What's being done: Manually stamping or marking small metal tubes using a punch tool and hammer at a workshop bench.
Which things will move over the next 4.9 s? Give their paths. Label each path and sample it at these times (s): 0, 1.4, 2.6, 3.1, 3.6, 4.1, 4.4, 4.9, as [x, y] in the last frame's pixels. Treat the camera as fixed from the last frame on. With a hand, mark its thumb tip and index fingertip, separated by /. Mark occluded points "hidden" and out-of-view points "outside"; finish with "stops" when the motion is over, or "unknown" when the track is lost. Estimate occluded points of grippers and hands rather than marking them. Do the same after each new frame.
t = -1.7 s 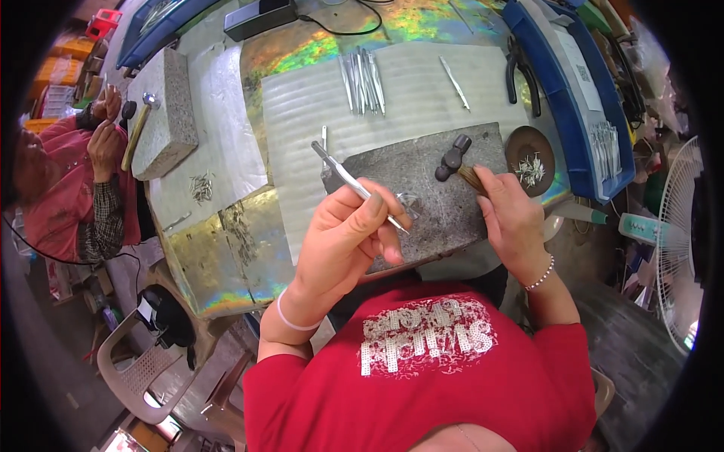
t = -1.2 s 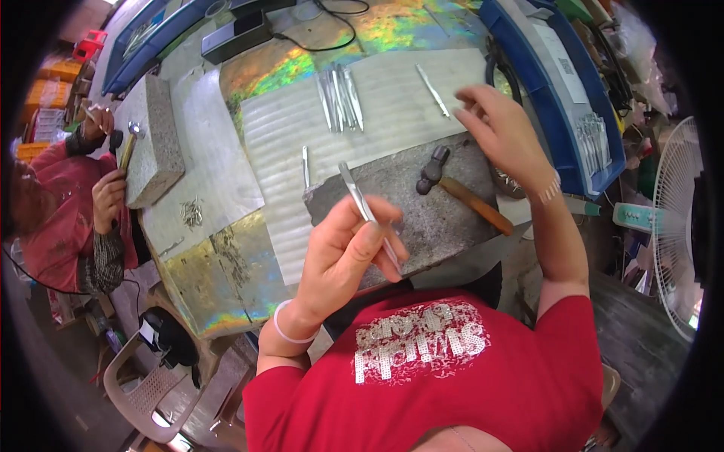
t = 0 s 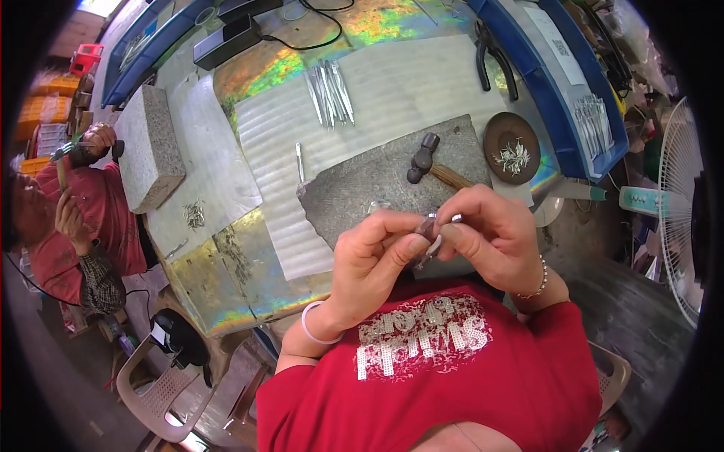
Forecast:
slim tapered silver metal piece: [422, 233] [428, 265] [420, 279] [424, 278] [422, 268] [419, 271] [418, 272] [424, 268]
slim silver metal piece with pin: [439, 240] [432, 266] [423, 277] [427, 277] [427, 266] stops
left hand: [418, 241]/[424, 224] [415, 226]/[441, 240] [422, 237]/[438, 261] [418, 238]/[440, 256] [425, 267]/[435, 261] [422, 278]/[428, 265] [422, 277]/[432, 261] [426, 283]/[433, 262]
right hand: [443, 232]/[445, 223] [429, 214]/[441, 223] [434, 237]/[443, 244] [432, 224]/[440, 237] [436, 217]/[445, 230] [427, 220]/[435, 232] stops

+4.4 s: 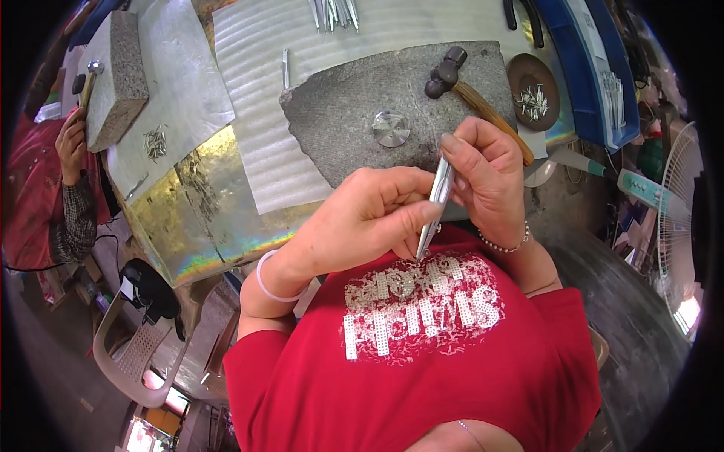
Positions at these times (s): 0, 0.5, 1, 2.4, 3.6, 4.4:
slim tapered silver metal piece: [431, 207] [437, 203] [442, 203] [462, 241] [440, 223] [442, 209]
slim silver metal piece with pin: [440, 203] [444, 200] [451, 202] [469, 239] [448, 222] [453, 207]
left hand: [438, 212]/[446, 195] [439, 221]/[447, 197] [443, 191]/[454, 194] [474, 225]/[456, 245] [445, 219]/[443, 225] [449, 233]/[445, 215]
right hand: [449, 139]/[455, 157] [450, 139]/[457, 155] [455, 135]/[460, 151] [495, 170]/[488, 185] [443, 154]/[453, 174] [461, 161]/[464, 172]

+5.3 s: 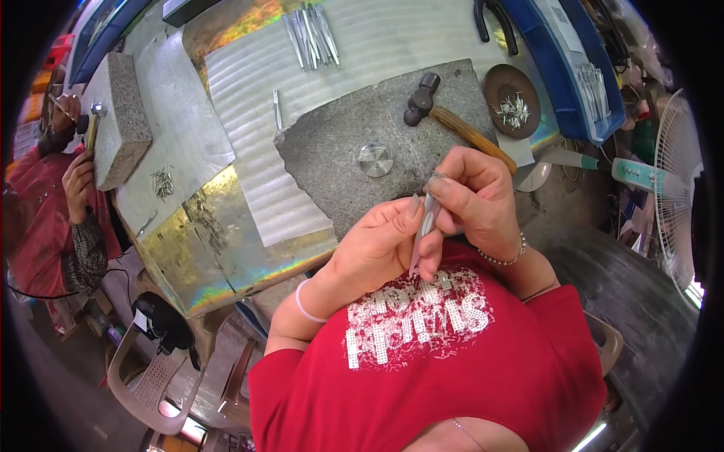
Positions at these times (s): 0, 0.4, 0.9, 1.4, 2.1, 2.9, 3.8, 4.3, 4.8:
slim tapered silver metal piece: [422, 231] [417, 235] [417, 228] [395, 203] [402, 217] [422, 254] [424, 249] [421, 246] [418, 245]
slim silver metal piece with pin: [429, 225] [426, 230] [425, 223] [483, 153] [419, 29] hidden hidden hidden hidden
left hand: [411, 201]/[450, 227] [413, 205]/[438, 237] [404, 202]/[447, 218] [389, 198]/[422, 197] [393, 231]/[416, 233] [413, 263]/[410, 258] [414, 257]/[411, 252] [411, 254]/[408, 249] [413, 253]/[407, 248]
right hand: [433, 184]/[443, 193] [432, 192]/[440, 200] [428, 175]/[437, 187] [504, 85]/[499, 101] [408, 45]/[397, 26] [418, 268]/[431, 254] [421, 259]/[433, 247] [419, 254]/[430, 244] [416, 254]/[428, 242]

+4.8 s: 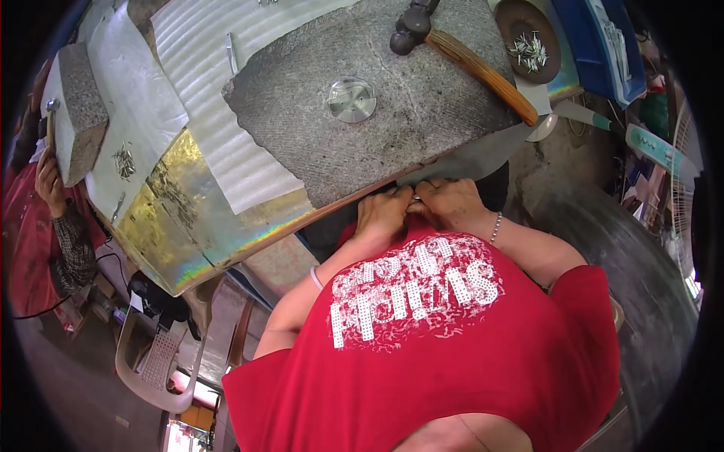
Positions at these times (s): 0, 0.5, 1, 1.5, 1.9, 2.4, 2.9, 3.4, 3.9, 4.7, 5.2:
slim tapered silver metal piece: [415, 198] [414, 195] [392, 184] [333, 157] [351, 124] [441, 134] [454, 150] [441, 186] [434, 180] [408, 152] [301, 129]
slim silver metal piece with pin: hidden hidden outside outside [503, 40] [463, 132] [473, 150] [450, 178] [444, 175] [423, 148] outside
left hand: [409, 206]/[402, 201] [407, 201]/[400, 196] [420, 218]/[430, 203] [311, 146]/[359, 116] [340, 135]/[370, 112] [423, 161]/[424, 140] [435, 181]/[437, 158] [436, 143]/[453, 143] [423, 121]/[446, 130] [416, 136]/[425, 112] [320, 132]/[305, 117]
right hand: [413, 209]/[427, 195] [410, 205]/[426, 193] [445, 210]/[445, 198] outside [504, 34]/[496, 24] [453, 150]/[464, 122] [460, 179]/[475, 148] [465, 111]/[480, 123] [448, 81]/[465, 106] [424, 50]/[439, 80] outside

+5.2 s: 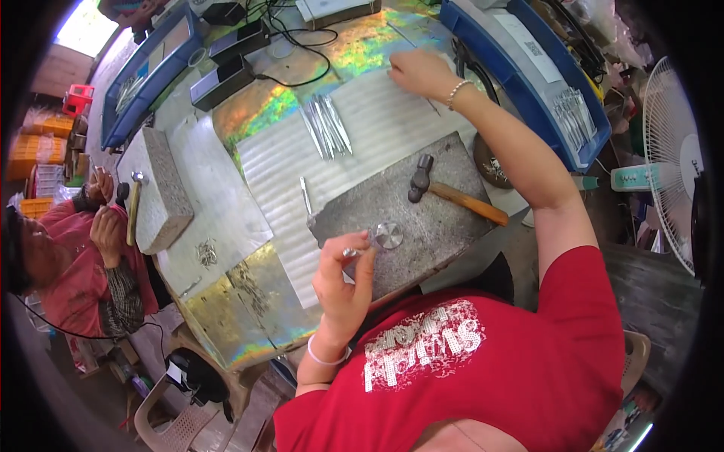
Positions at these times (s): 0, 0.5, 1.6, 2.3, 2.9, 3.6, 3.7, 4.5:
ball-peen hammer with wooden handle: [452, 195] [444, 188] [433, 244] [456, 251] [449, 282] [459, 282] [492, 296] [471, 300]
slim tapered silver metal piece: [358, 250] [336, 237] [393, 266] [398, 246] [398, 242] [396, 243] stops
left hand: [368, 251]/[360, 243] [366, 244]/[365, 232] [391, 261]/[393, 247] [389, 254]/[396, 242] [397, 253]/[396, 241] [389, 249]/[396, 239] stops
right hand: [391, 70]/[400, 67] [458, 201]/[452, 171] [430, 288]/[419, 245] [470, 278]/[454, 241] [480, 291]/[456, 259] [492, 307]/[479, 271] [512, 321]/[502, 288] [499, 305]/[491, 275]

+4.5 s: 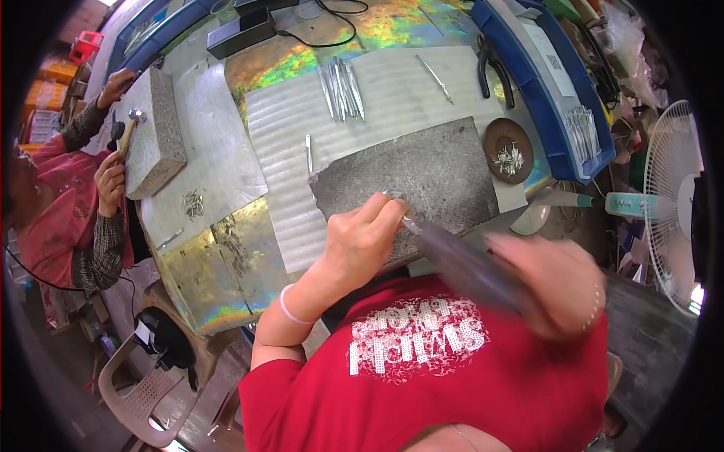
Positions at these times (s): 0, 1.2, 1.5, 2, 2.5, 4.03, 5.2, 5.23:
ball-peen hammer with wooden handle: [486, 277] [460, 166] stops
slim tapered silver metal piece: [405, 219] [362, 185] [375, 199] [440, 211] [449, 224] [445, 260] [465, 271] [465, 271]
slim silver metal piece with pin: [434, 78] [439, 79] [458, 84] [463, 216] [461, 220] [451, 259] [470, 271] [470, 271]
left hand: [399, 218]/[404, 211] [373, 191]/[380, 176] [384, 204]/[395, 197] [439, 224]/[449, 205] [436, 242]/[437, 226] [454, 236]/[448, 239] [485, 256]/[460, 263] [485, 257]/[459, 263]
right hand: [510, 288]/[510, 252] [430, 70]/[441, 63] [436, 59]/[447, 58] [470, 209]/[467, 201] [449, 230]/[456, 218] [454, 205]/[461, 216] [489, 226]/[487, 233] [489, 227]/[487, 234]

